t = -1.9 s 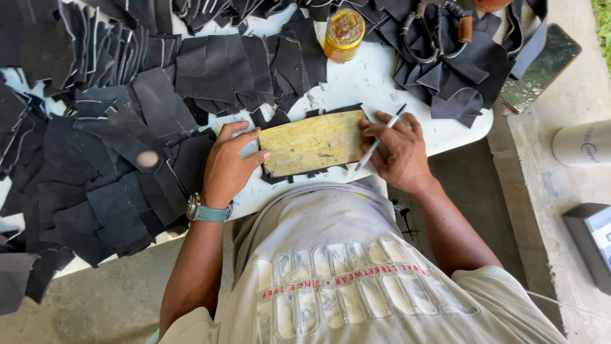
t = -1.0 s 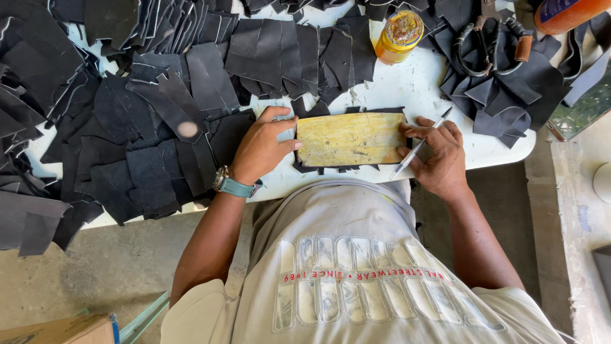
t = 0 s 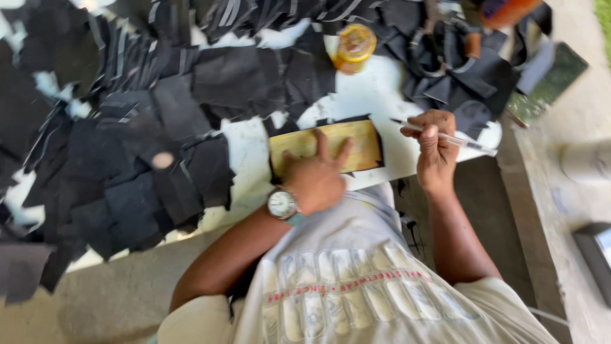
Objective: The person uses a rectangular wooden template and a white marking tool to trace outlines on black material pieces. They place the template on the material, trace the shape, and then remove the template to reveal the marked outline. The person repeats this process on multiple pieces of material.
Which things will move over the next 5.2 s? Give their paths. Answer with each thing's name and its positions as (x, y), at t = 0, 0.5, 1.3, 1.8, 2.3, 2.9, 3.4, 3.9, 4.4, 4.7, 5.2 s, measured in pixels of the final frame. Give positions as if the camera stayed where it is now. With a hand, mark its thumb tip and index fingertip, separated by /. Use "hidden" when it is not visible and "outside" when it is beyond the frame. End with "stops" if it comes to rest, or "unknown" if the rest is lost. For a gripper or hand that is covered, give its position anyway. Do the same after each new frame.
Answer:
rectangular wooden template: (327, 149) (286, 153) stops
white marking pen: (445, 138) (260, 133) (257, 145) (253, 138) (255, 152) (253, 138) (256, 112) (253, 108) (254, 117) (256, 103) (257, 104)
left hand: (341, 180)/(346, 139) (368, 179)/(342, 148) (362, 177)/(347, 131) (364, 179)/(347, 134) (361, 175)/(346, 127) (360, 184)/(342, 145) (340, 167)/(335, 158) (341, 168)/(328, 139) stops
right hand: (430, 127)/(415, 119) (261, 158)/(264, 150) (261, 158)/(263, 148) (259, 152)/(260, 143) (261, 166)/(266, 158) (259, 154)/(259, 145) (261, 129)/(262, 124) (267, 133)/(260, 124) (262, 130)/(260, 122) stops

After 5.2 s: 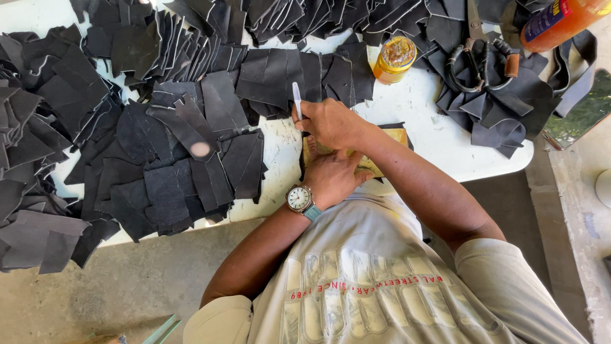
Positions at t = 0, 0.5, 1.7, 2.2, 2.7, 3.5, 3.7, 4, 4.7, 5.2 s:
rectangular wooden template: (362, 160) (362, 160) (366, 154) (376, 148) (373, 149) (357, 152) stops
white marking pen: (298, 104) (309, 105) (374, 130) (390, 155) (385, 166) (347, 101) (330, 103) (341, 107) (332, 105) (340, 100)
left hand: (369, 176)/(360, 150) (372, 176)/(362, 145) (356, 180)/(354, 159) (347, 186)/(331, 148) (348, 189)/(327, 150) (351, 178)/(360, 160) (351, 174)/(361, 157) (354, 177)/(362, 151) stops
right hand: (298, 128)/(299, 122) (304, 127)/(306, 121) (382, 157)/(383, 121) (388, 175)/(398, 141) (387, 176)/(387, 146) (332, 120)/(330, 116) (316, 126)/(316, 118) (332, 129)/(331, 124) stops

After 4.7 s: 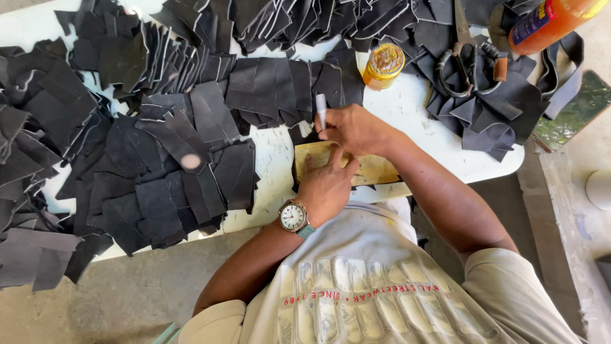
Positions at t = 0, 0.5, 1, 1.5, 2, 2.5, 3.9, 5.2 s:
white marking pen: (322, 114) (330, 109) (326, 108) (303, 112) (310, 111) (310, 110) (361, 105) (357, 106)
right hand: (323, 136)/(324, 130) (323, 135)/(325, 130) (326, 135)/(328, 129) (299, 137)/(301, 130) (304, 137)/(306, 131) (300, 138)/(302, 131) (346, 130)/(349, 125) (349, 133)/(352, 128)

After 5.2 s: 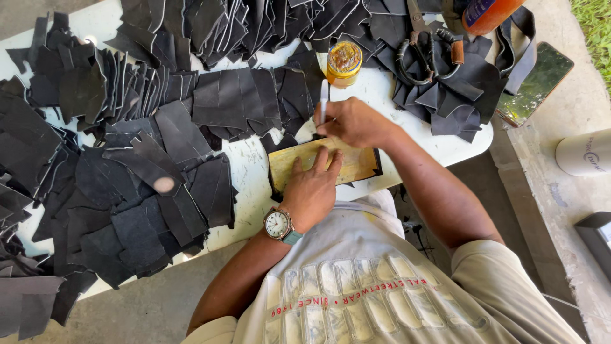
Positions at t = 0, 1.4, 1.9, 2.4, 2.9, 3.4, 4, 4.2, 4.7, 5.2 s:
white marking pen: (324, 104) (362, 105) (343, 102) (375, 93) (349, 104) (344, 107) (349, 107) (353, 103) (344, 103) (345, 100)
left hand: (328, 185)/(335, 152) (331, 181)/(350, 149) stops
right hand: (320, 132)/(323, 127) (356, 123)/(360, 119) (333, 129)/(336, 123) (362, 120)/(368, 115) (343, 128)/(346, 123) (334, 129)/(336, 124) (339, 127)/(339, 123) (347, 125)/(351, 120) (343, 129)/(345, 122) (334, 128)/(337, 123)

